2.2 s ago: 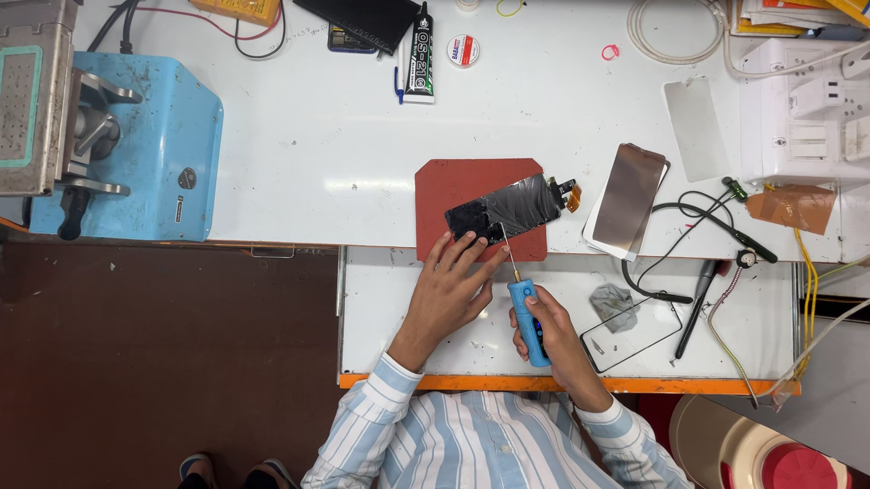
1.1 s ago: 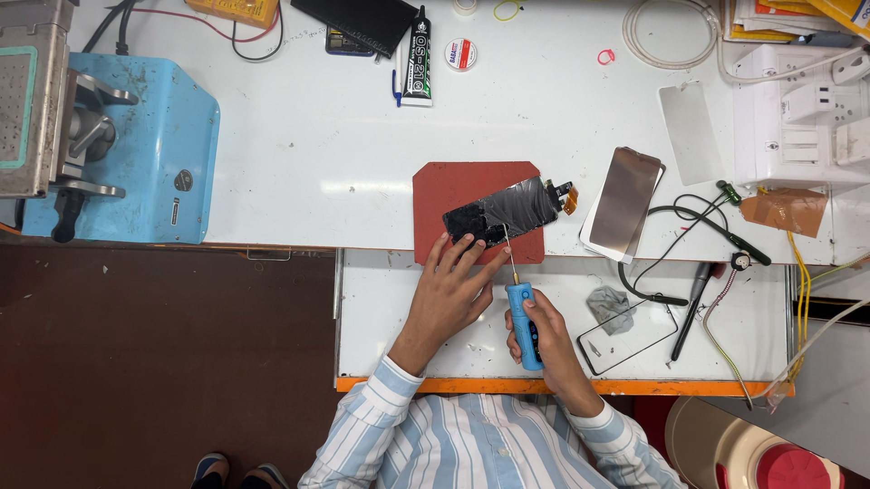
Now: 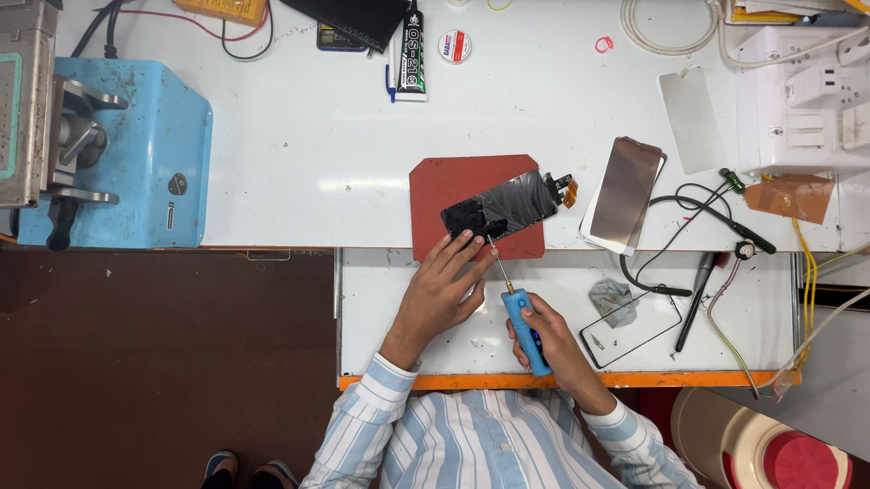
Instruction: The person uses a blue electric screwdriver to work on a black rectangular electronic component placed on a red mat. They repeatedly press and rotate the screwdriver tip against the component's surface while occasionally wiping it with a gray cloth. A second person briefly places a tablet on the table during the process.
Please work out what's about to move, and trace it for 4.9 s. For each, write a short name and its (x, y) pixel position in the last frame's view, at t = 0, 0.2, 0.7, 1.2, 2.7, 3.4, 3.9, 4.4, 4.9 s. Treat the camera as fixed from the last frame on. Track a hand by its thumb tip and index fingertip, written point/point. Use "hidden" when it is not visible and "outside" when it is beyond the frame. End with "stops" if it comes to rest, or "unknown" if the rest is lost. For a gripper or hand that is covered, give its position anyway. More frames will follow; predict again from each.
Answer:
blue electric screwdriver: (523, 326) (524, 327) (520, 326) (524, 325) (546, 266) (552, 286) (552, 288) (549, 286) (545, 288)
black phone display panel with flex cable: (499, 208) (501, 207) (501, 207) (503, 207) (491, 207) (498, 204) (495, 208) (486, 219) (485, 195)
left hand: (482, 283)/(496, 255) (484, 282)/(498, 252) (483, 282)/(496, 251) (482, 281)/(497, 249) (475, 249)/(484, 242) (496, 256)/(498, 232) (492, 256)/(499, 240) (492, 250)/(486, 243) (458, 236)/(474, 215)
right hand: (524, 310)/(506, 308) (522, 310)/(506, 308) (519, 309)/(502, 306) (524, 310)/(505, 300) (550, 250)/(530, 242) (557, 270)/(536, 256) (555, 272)/(534, 256) (552, 270)/(534, 261) (548, 271)/(529, 258)

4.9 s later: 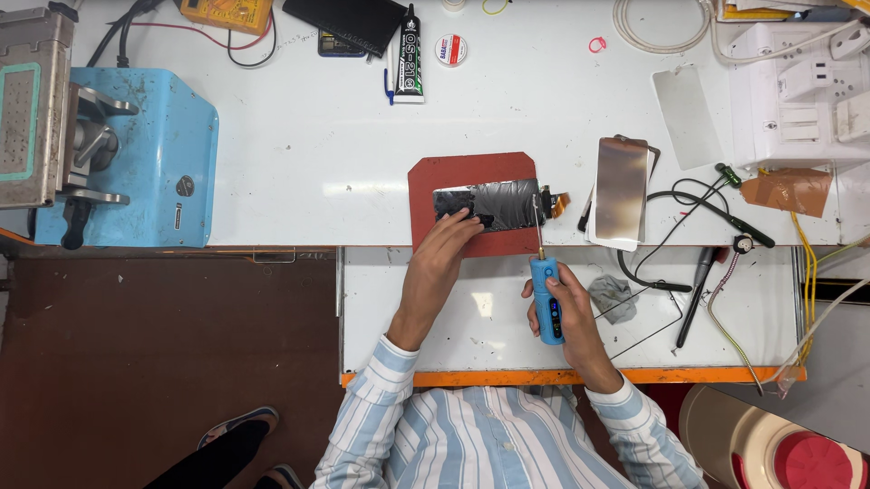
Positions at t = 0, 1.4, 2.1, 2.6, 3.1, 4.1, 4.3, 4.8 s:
blue electric screwdriver: (546, 296) (538, 250) (525, 244) (525, 245) (524, 243) (528, 247) (535, 280) (549, 297)
black phone display panel with flex cable: (488, 206) (490, 211) (490, 211) (489, 210) (490, 210) (491, 212) (495, 225) (495, 224)
left hand: (462, 245)/(479, 225) (291, 272)/(270, 258) (488, 287)/(481, 270) (484, 265)/(472, 223) (487, 278)/(482, 254) (477, 262)/(470, 240) stops
right hand: (549, 279)/(531, 267) (535, 244)/(527, 224) (523, 233)/(519, 220) (522, 232)/(519, 219) (522, 232)/(519, 218) (527, 237)/(518, 218) (530, 273)/(520, 256) (553, 285)/(545, 263)

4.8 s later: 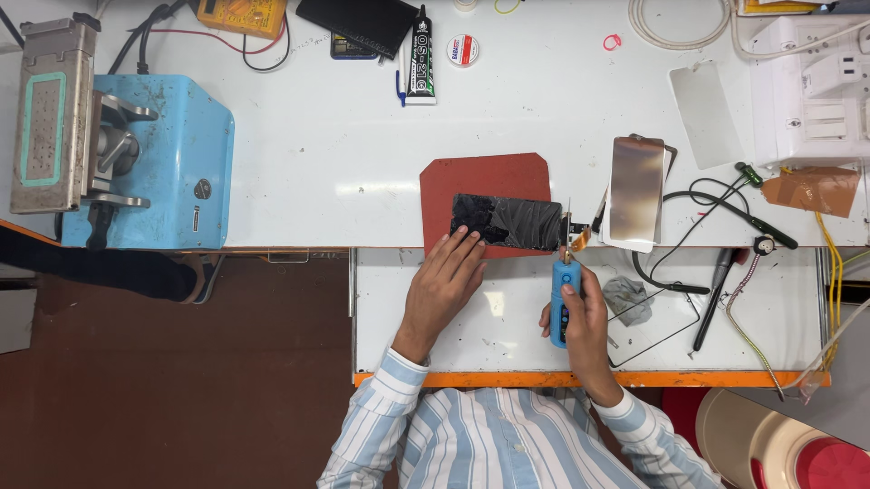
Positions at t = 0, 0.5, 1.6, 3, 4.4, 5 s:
blue electric screwdriver: (563, 297) (574, 263) (531, 318) stops
black phone display panel with flex cable: (507, 223) (501, 203) stops
left hand: (484, 266)/(483, 245) (489, 267)/(487, 237) (486, 272)/(493, 243) (493, 277)/(503, 244) stops
right hand: (568, 285)/(560, 262) (580, 246)/(567, 229) (527, 298)/(511, 300) stops

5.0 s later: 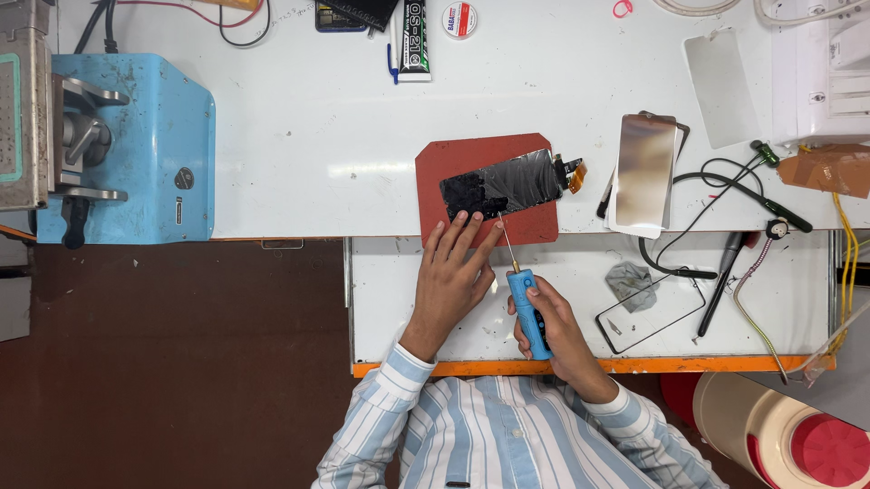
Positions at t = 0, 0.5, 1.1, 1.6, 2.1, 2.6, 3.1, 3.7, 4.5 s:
blue electric screwdriver: (526, 308) (527, 308) (529, 308) (532, 309) (541, 308) (541, 303) (547, 297) stops
right hand: (531, 290)/(511, 284) (531, 290)/(511, 280) (533, 289)/(513, 286) (533, 289)/(515, 285) (543, 288)/(520, 277) (544, 284)/(522, 274) (546, 277)/(531, 285) (551, 277)/(534, 279) (550, 279)/(531, 277)

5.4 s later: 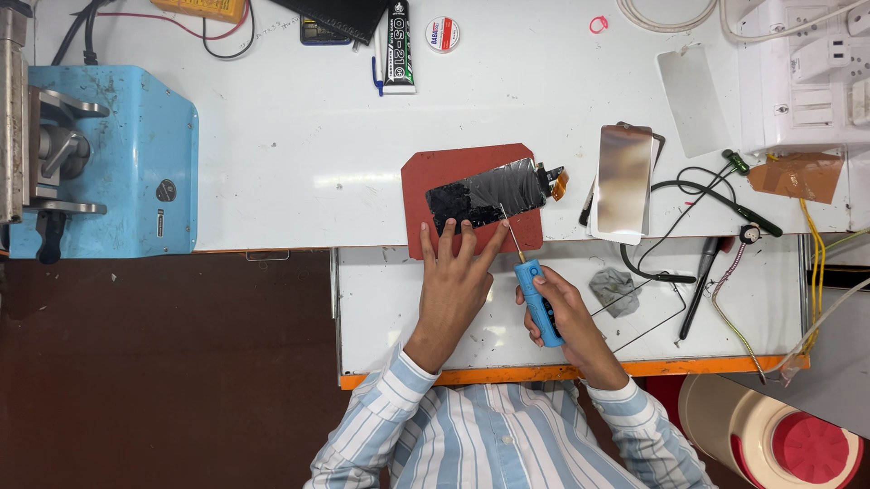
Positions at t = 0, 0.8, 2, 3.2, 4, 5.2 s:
blue electric screwdriver: (537, 299) (538, 297) (551, 293) (559, 255) stops
left hand: (481, 270)/(503, 224) (485, 269)/(508, 223) (488, 260)/(501, 218) (515, 260)/(506, 210) (517, 258)/(513, 234) (527, 296)/(534, 254)
right hand: (537, 278)/(521, 287) (539, 279)/(522, 282) (556, 273)/(539, 275) (561, 237)/(544, 231) stops

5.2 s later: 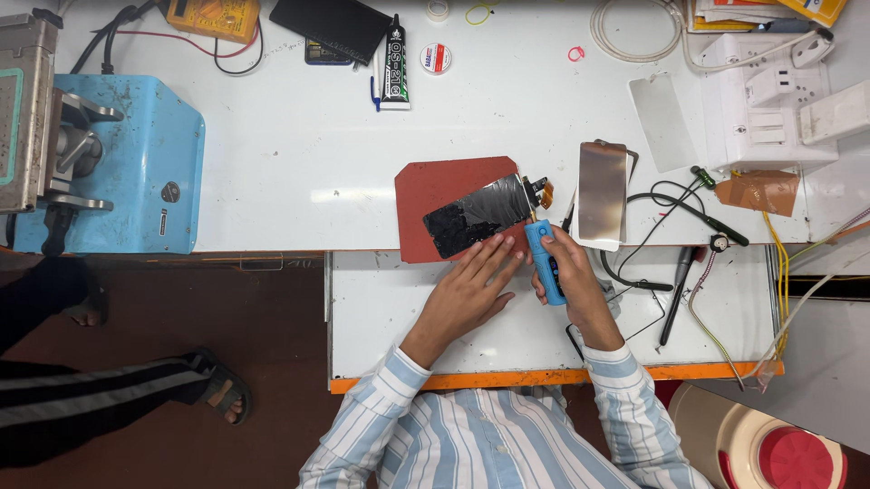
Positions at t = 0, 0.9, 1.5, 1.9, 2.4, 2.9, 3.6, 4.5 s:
blue electric screwdriver: (544, 258) (544, 257) (544, 263) (511, 325) (519, 335) (507, 315) stops
black phone display panel with flex cable: (478, 216) (483, 219) (470, 202) stops
left hand: (513, 298)/(519, 257) (467, 263)/(490, 244) (448, 253)/(466, 236) (490, 276)/(496, 266) (364, 245)/(376, 233) (469, 259)/(472, 234) (467, 261)/(473, 235) (473, 264)/(478, 237)
right hand: (546, 240)/(530, 237) (545, 240)/(529, 232) (546, 246)/(529, 234) (512, 313)/(489, 295) (518, 326)/(499, 305) (505, 292)/(486, 295) (508, 294)/(482, 288) (511, 294)/(487, 286)

